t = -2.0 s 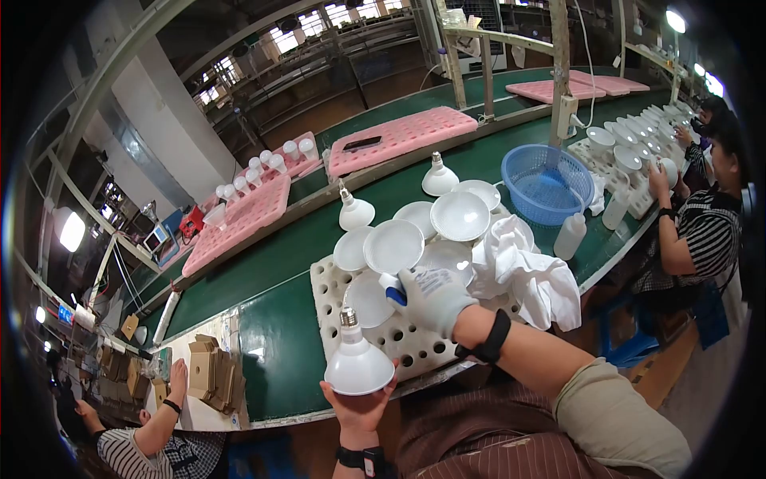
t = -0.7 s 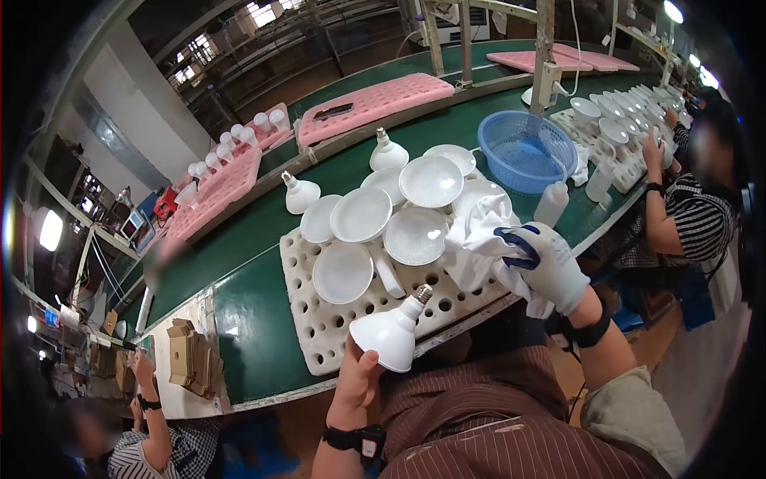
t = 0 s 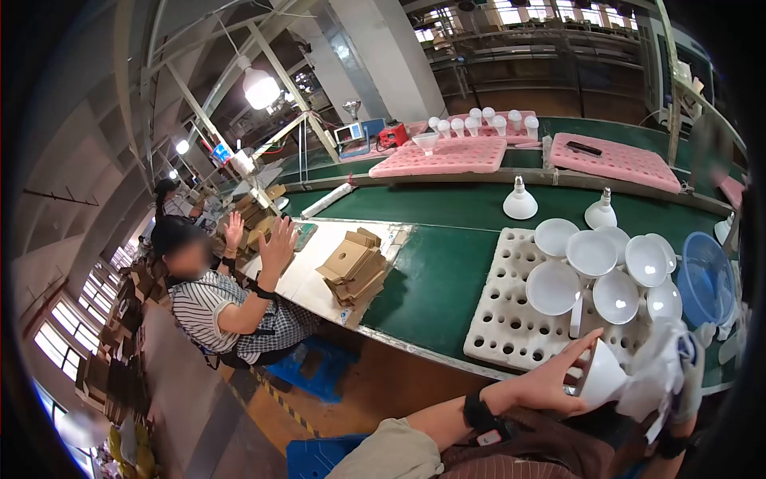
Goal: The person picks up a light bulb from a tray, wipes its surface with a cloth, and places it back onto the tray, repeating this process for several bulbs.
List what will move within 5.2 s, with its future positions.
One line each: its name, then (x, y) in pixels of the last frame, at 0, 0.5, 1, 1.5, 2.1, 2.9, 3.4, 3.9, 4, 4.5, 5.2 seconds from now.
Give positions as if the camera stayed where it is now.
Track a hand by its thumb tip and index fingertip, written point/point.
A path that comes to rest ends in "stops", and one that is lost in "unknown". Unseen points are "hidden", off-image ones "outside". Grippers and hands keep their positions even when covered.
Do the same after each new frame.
white reflector light bulb: (601, 375) (606, 356) (610, 337) (609, 367) (600, 366) (587, 363) (590, 337) (621, 350) (637, 347) (635, 372) (627, 408)
white wiping cloth: (655, 371) (621, 396) (652, 328) (636, 356) (601, 360) (616, 368) (606, 396) (660, 379) (638, 377) (638, 362) (648, 343)
left hand: (579, 410)/(598, 328) (590, 396)/(621, 378) (607, 357)/(592, 308) (608, 382)/(607, 324) (593, 345)/(608, 352) (594, 374)/(590, 325) (604, 366)/(612, 355) (616, 391)/(614, 396) (620, 421)/(615, 421) (600, 395)/(605, 378) (607, 403)/(607, 386)
right hand: (684, 353)/(685, 332) (626, 368)/(630, 335) (607, 368)/(624, 331) (650, 373)/(659, 334) (605, 380)/(624, 329) (626, 369)/(622, 356) (609, 388)/(602, 375) (658, 396)/(685, 348) (639, 385)/(670, 339) (646, 361)/(646, 336) (650, 362)/(627, 359)

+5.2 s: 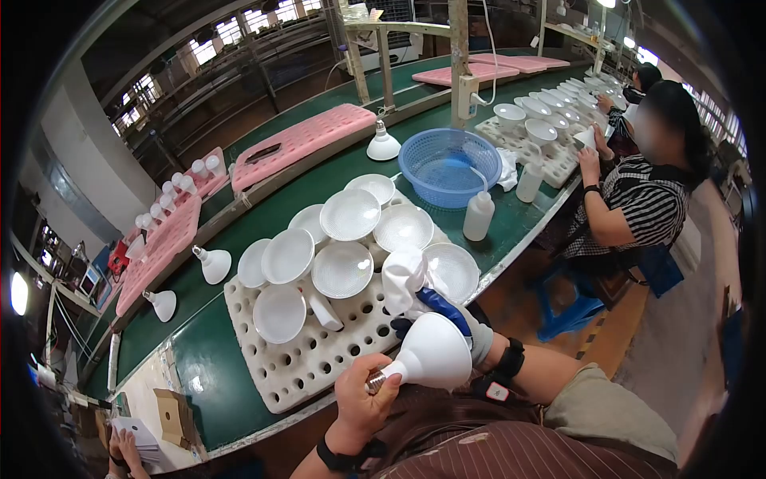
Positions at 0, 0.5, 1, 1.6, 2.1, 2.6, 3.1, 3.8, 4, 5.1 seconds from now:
white reflector light bulb: (431, 354) (371, 348) (344, 355) (275, 378) (311, 387) (305, 367) (296, 344) (203, 366) (204, 365) (219, 356)
white wiping cloth: (405, 281) (399, 324) (406, 280) (430, 287) (395, 318) (329, 343) (366, 286) (371, 328) stops
left hand: (401, 372)/(386, 358) (379, 375)/(361, 370) (341, 409)/(312, 404) (304, 420)/(307, 410) (314, 386)/(299, 377) (332, 395)/(315, 383) (297, 355)/(298, 338) (220, 382)/(225, 382) (222, 381)/(226, 380) (236, 370)/(241, 370)
right hand: (424, 291)/(397, 310) (418, 328)/(385, 300) (414, 280)/(408, 268) (421, 299)/(412, 270) (394, 314)/(380, 299) (339, 341)/(331, 314) (365, 306)/(354, 283) (365, 321)/(355, 306) (365, 322)/(354, 306) (392, 347)/(379, 337)

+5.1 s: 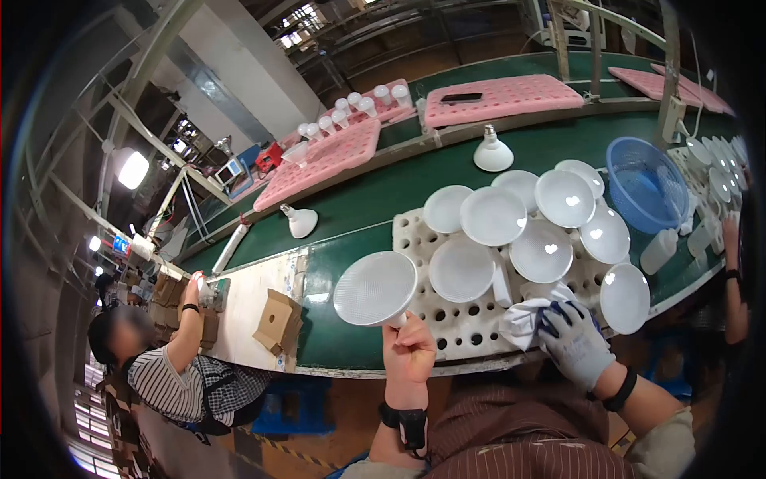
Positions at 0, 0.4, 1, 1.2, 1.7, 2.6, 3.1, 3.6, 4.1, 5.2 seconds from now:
white reflector light bulb: (377, 291) (467, 333) (457, 351) (445, 347) (449, 347) (457, 335) (459, 338) (464, 341) (465, 342) (482, 344)
white wiping cloth: (531, 319) (519, 314) (569, 311) (569, 311) (569, 311) (569, 311) (569, 311) (569, 311) (569, 311) (551, 316)
white sponge block: (502, 286) (502, 286) (502, 286) (502, 286) (488, 321) (480, 353) (488, 332) (504, 277) stops
left hand: (387, 310)/(396, 314) (428, 343)/(444, 352) (460, 370)/(452, 344) (452, 370)/(443, 356) (453, 369)/(443, 358) (439, 341)/(438, 333) (442, 333)/(442, 329) (438, 337)/(438, 334) (438, 341)/(438, 334) (455, 344)/(454, 341)
right hand: (550, 347)/(543, 332) (526, 355)/(523, 299) (486, 321)/(500, 279) (482, 312)/(499, 270) (496, 350)/(504, 312) (497, 373)/(474, 356) (502, 359)/(479, 333) (509, 293)/(514, 266) (492, 307)/(505, 263) (562, 331)/(556, 318)

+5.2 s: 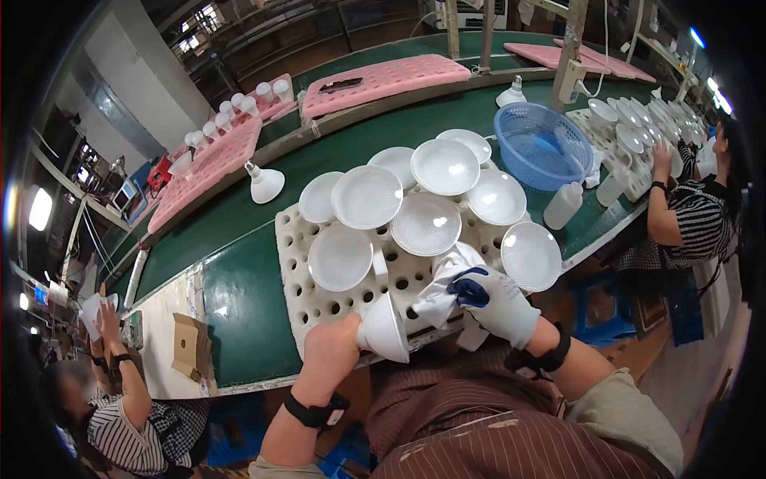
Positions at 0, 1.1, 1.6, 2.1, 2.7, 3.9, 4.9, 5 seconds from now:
white reflector light bulb: (383, 329) (414, 342) (412, 318) (354, 296) (375, 300) (342, 342) (355, 311) (338, 310)
white wiping cloth: (448, 289) (461, 320) (476, 312) (441, 329) (412, 349) (474, 275) stops
white sponge block: (379, 263) (379, 263) (379, 263) (379, 263) (379, 263) (379, 263) (410, 296) (391, 297)
left hand: (356, 334)/(354, 332) (378, 338)/(373, 342) (422, 326)/(415, 306) (400, 323)/(389, 331) (418, 330)/(420, 321) (365, 365)/(358, 370) (394, 325)/(387, 316) (382, 328)/(370, 308)
right hand: (466, 302)/(456, 290) (473, 278)/(466, 259) (442, 282)/(424, 270) (455, 332)/(443, 299) (433, 343)/(421, 315) (392, 316)/(385, 282) (541, 292)/(556, 248) (572, 234)/(600, 201)

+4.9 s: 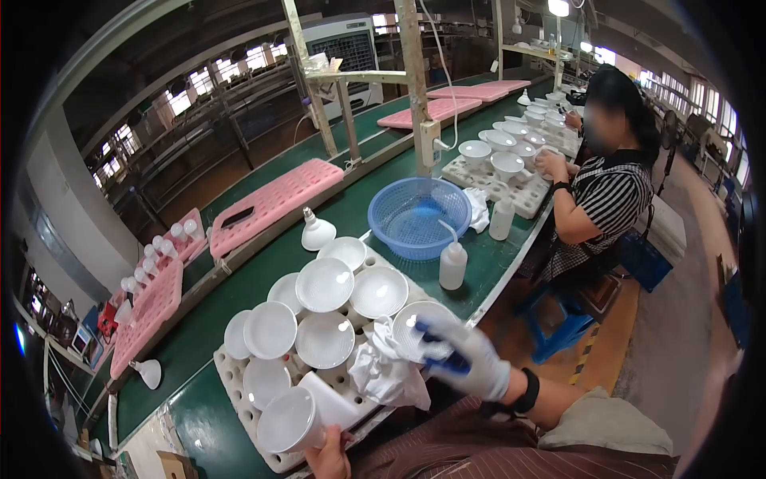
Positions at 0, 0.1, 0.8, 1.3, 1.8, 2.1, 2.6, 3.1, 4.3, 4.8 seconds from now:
white reflector light bulb: (293, 423) (282, 425) (257, 425) (269, 435) (264, 447) (275, 434) (298, 425) (307, 428) (307, 427) (311, 423)
white sponge block: (332, 400) (320, 404) (288, 404) (300, 414) (295, 425) (307, 415) (327, 413) (341, 418) (331, 445) (334, 453)
translucent squeeze bottle: (452, 266) (452, 266) (470, 298) (353, 428) (345, 434) (382, 401) (498, 255) (453, 267) stops
left hand: (330, 426)/(322, 420) (324, 430)/(308, 416) (295, 429)/(285, 422) (305, 437)/(291, 430) (302, 448)/(289, 438) (308, 439)/(306, 433) (328, 437)/(325, 431) (338, 442)/(335, 434) (294, 442)/(288, 437) (291, 437)/(290, 432)
right hand: (429, 366)/(424, 328) (456, 297)/(474, 254) (469, 299)/(469, 270) (352, 448)/(346, 413) (342, 454)/(337, 420) (384, 426)/(374, 373) (478, 244)/(484, 224) (481, 307)/(486, 272) (347, 447)/(310, 432) (348, 454)/(319, 452)

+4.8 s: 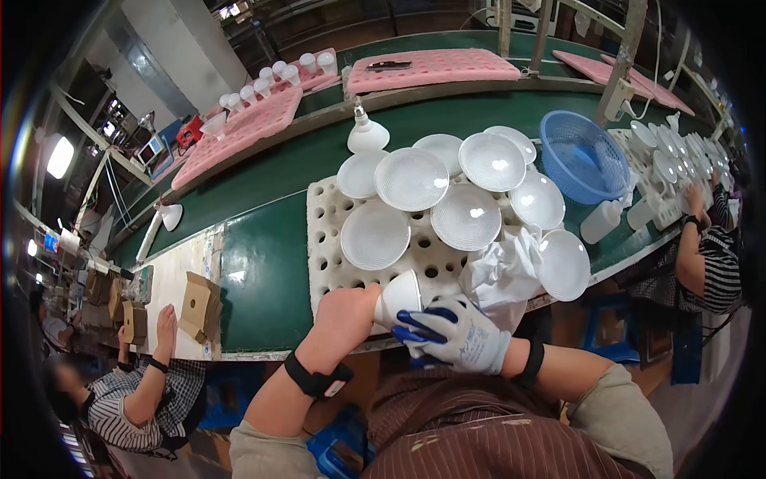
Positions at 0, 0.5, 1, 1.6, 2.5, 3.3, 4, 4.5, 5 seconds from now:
white reflector light bulb: (399, 301) (398, 306) (389, 304) (376, 310) (398, 319) (400, 321) (383, 319) (388, 320) (389, 333)
white wiping cloth: (503, 274) (503, 274) (503, 274) (503, 274) (480, 280) (458, 297) (422, 310) (456, 293) (445, 283)
white sponge block: (418, 347) (439, 302) (432, 312) (510, 195) (517, 235) stops
left hand: (366, 307)/(369, 301) (379, 317)/(374, 308) (419, 334)/(419, 316) (404, 340)/(403, 325) (419, 351)/(419, 336) (421, 351)/(419, 337) (452, 356)/(449, 329) (424, 348)/(421, 344) (406, 372)/(403, 372)
right hand: (426, 354)/(402, 340) (429, 301)/(413, 276) (432, 326)/(422, 279) (502, 210)/(510, 178) (488, 298)/(474, 273) (476, 310)/(482, 273) (419, 309)/(415, 292) (468, 309)/(469, 267) (446, 282)/(448, 258)

